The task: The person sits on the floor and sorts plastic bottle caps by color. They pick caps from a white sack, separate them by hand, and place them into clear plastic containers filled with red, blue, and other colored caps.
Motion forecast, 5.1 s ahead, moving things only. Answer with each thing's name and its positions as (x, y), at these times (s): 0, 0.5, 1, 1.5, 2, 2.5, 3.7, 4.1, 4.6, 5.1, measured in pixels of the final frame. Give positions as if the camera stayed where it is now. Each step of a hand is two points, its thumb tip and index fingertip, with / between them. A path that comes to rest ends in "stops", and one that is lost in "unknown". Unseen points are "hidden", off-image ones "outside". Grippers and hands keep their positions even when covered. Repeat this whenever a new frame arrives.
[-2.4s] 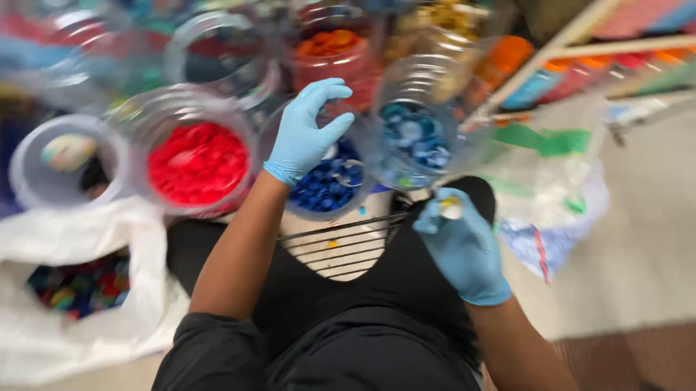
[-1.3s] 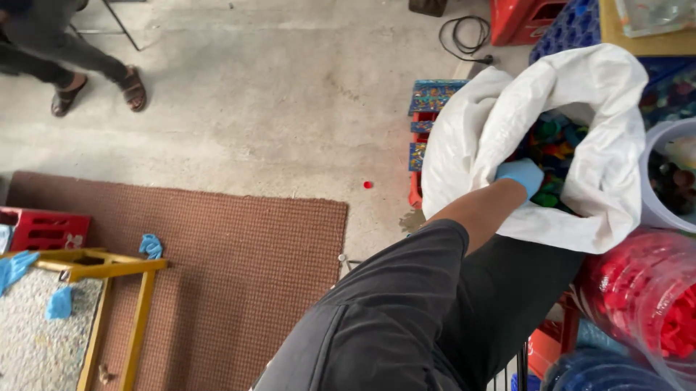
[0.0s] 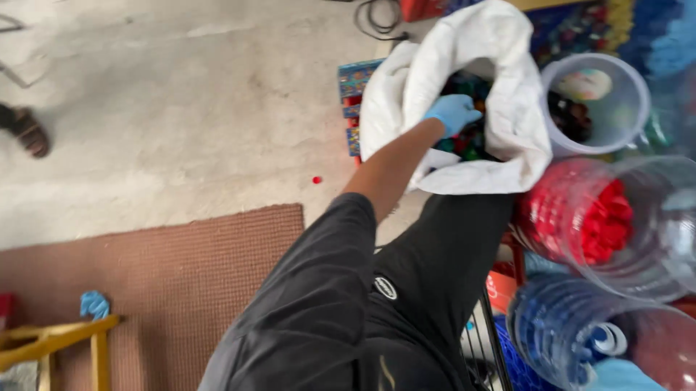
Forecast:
handful of mixed bottle caps: hidden (481, 147) (546, 256) (548, 255) (548, 256) (542, 279) (548, 299) (561, 332) (619, 373) (617, 387)
red bottle cap: hidden (482, 147) (565, 258) (615, 262) hidden hidden hidden hidden hidden hidden
pale gray bottle cap: hidden hidden hidden (504, 235) (500, 236) (499, 254) hidden outside outside hidden
yellow bottle cap: hidden hidden hidden (562, 244) (561, 245) hidden (558, 296) (590, 330) (634, 377) (628, 389)
lime green bottle cap: hidden hidden hidden hidden (535, 260) (537, 279) (539, 299) (553, 330) (602, 369) (597, 384)
left hand: (482, 114)/(474, 114) (510, 125)/(502, 132) (590, 233)/(583, 240) (585, 229)/(577, 237) (584, 226)/(580, 238) (583, 250)/(573, 258) (587, 291)/(575, 300) (607, 337)/(601, 333) (640, 384)/(650, 383) outside/(649, 390)

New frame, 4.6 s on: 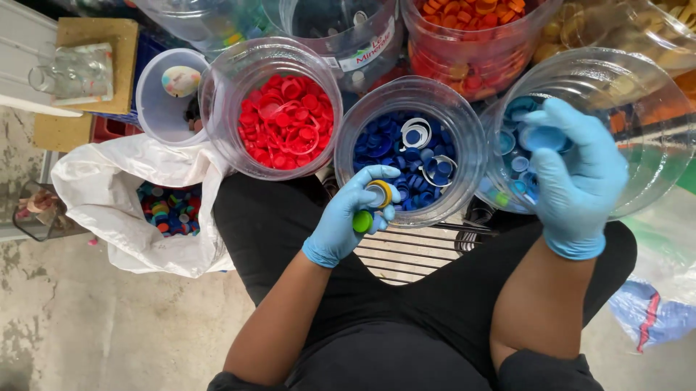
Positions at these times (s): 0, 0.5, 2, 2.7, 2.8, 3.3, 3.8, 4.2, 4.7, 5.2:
handful of mixed bottle caps: (372, 206) (394, 205) hidden hidden hidden hidden hidden hidden hidden hidden
yellow bottle cap: (380, 193) (399, 196) (418, 180) outside outside hidden hidden hidden hidden hidden
lime green bottle cap: (362, 222) (384, 224) hidden hidden hidden (523, 67) (423, 161) (437, 145) outside hidden
left hand: (380, 197)/(397, 175) (407, 194)/(414, 171) (427, 200)/(414, 163) outside outside outside/(589, 32) (426, 105)/(451, 114) (422, 143)/(425, 139) outside (263, 10)/(315, 28)
right hand: (534, 146)/(548, 107) (452, 187)/(451, 145) (456, 191)/(461, 136) (435, 205)/(435, 191) (426, 225)/(427, 210) (474, 207)/(465, 204) (418, 167)/(432, 130) (434, 153)/(453, 112) (420, 177)/(416, 142) (403, 178)/(398, 149)

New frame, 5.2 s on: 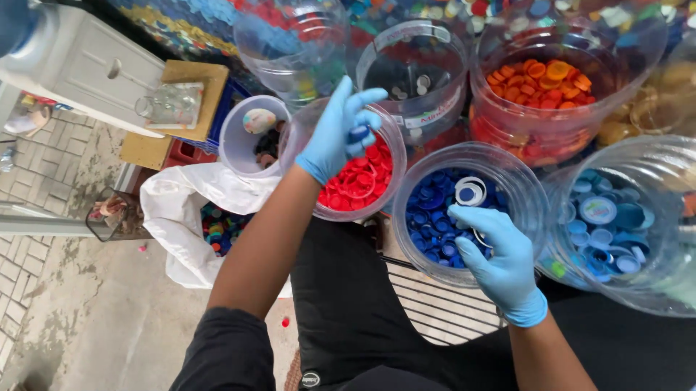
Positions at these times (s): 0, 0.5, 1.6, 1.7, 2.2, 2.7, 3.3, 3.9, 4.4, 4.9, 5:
dark blue bottle cap: (358, 134) (478, 213) (489, 233) (490, 233) (498, 232) (503, 246) (503, 246) (479, 234) hidden hidden hidden
left hand: (347, 77)/(387, 93) (480, 191)/(496, 184) (470, 219)/(486, 218) (470, 220)/(485, 220) (502, 246)/(505, 212) (486, 244)/(491, 232) (502, 241)/(500, 240) (472, 220)/(477, 224) (444, 214)/(451, 212) (447, 211)/(460, 226) (447, 214)/(465, 225)
right hand: (457, 236)/(456, 208) (470, 229)/(475, 217) (486, 240)/(509, 210) (486, 242)/(507, 214) (502, 240)/(508, 215) (505, 260)/(523, 229) (494, 254)/(513, 241) (465, 233)/(489, 234) (438, 226)/(450, 229) (439, 235)/(449, 238) (435, 234)/(447, 237)

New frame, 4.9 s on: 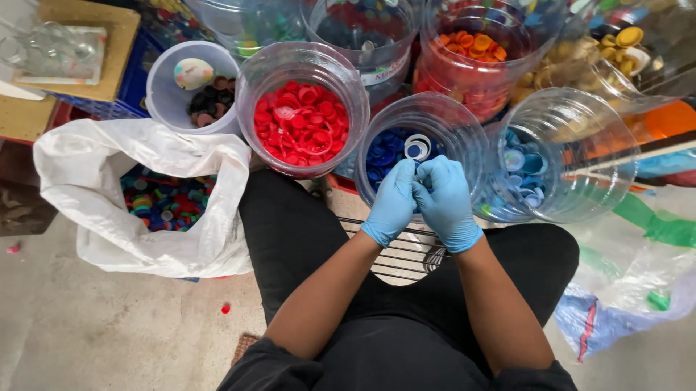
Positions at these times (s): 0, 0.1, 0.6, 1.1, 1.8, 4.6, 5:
left hand: (408, 162)/(419, 175) (410, 164)/(425, 174) (415, 167)/(429, 174) (414, 154)/(423, 169) (345, 139)/(370, 161) (215, 182)/(196, 175) (218, 185)/(196, 174)
right hand: (408, 180)/(419, 180) (408, 176)/(421, 176) (413, 183)/(419, 181) (414, 181)/(420, 189) (405, 83)/(413, 89) (483, 234)/(449, 199) (410, 268)/(382, 242)

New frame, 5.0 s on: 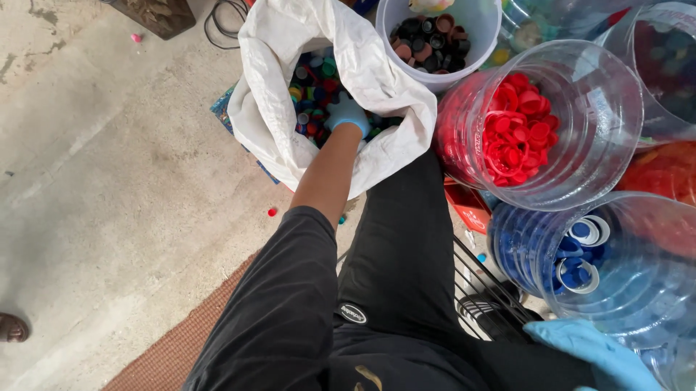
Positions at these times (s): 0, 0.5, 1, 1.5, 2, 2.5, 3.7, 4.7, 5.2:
handful of mixed bottle caps: hidden hidden hidden (304, 132) (309, 129) (446, 231) (559, 291) (537, 343) (576, 369)
dark blue bottle cap: hidden hidden hidden hidden hidden (481, 226) outside hidden hidden
yellow bottle cap: hidden hidden hidden hidden hidden hidden (580, 276) (557, 336) (613, 364)
green bottle cap: hidden hidden hidden hidden hidden hidden (557, 281) (539, 336) (573, 361)
left hand: (365, 123)/(350, 96) (350, 113)/(353, 116) (337, 109)/(336, 110) (325, 107)/(331, 101) (325, 102)/(328, 94) (467, 229)/(476, 221) (601, 255)/(609, 275) (588, 319)/(570, 344) (612, 371)/(622, 372)
right hand: (566, 390)/(539, 331) (538, 354)/(509, 313) (564, 386)/(532, 340) outside/(534, 348) (488, 332)/(463, 298) (464, 239)/(495, 197) outside outside outside

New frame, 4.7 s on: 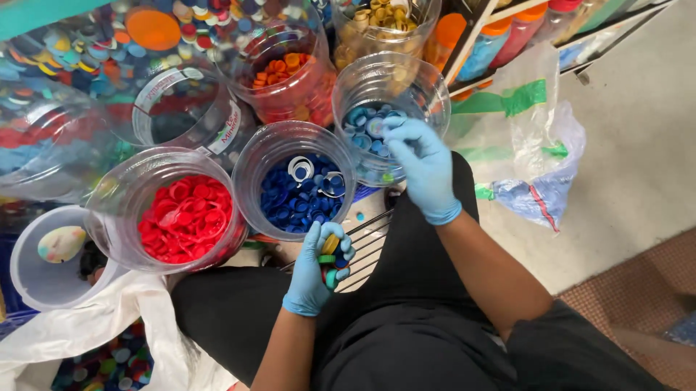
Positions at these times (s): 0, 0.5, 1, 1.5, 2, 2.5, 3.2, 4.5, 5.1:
handful of mixed bottle caps: (332, 262) (330, 255) (329, 265) (313, 272) (305, 261) (294, 228) (266, 287) (292, 262) (286, 253)
small light blue cap: (377, 127) (376, 111) hidden hidden hidden hidden hidden hidden hidden
yellow bottle cap: (329, 244) (331, 227) (324, 232) (393, 4) outside hidden hidden hidden hidden
green bottle cap: (326, 258) (324, 256) (324, 268) (313, 278) (303, 263) (292, 225) (97, 150) hidden hidden
dark blue bottle cap: hidden hidden hidden (309, 257) (296, 245) (279, 211) (252, 277) (293, 172) hidden
left hand: (316, 221)/(342, 234) (335, 230)/(340, 222) (327, 235)/(337, 226) (307, 231)/(324, 238) (292, 218)/(309, 223) (263, 186)/(286, 185) (234, 254)/(253, 259) (253, 224)/(282, 215) (248, 221)/(268, 215)
right hand: (385, 144)/(384, 139) (403, 127)/(407, 98) (316, 235)/(311, 229) (396, 5)/(395, 8) outside (293, 233)/(273, 207) (109, 156)/(97, 157) (286, 190)/(273, 157) (286, 267)/(263, 254)

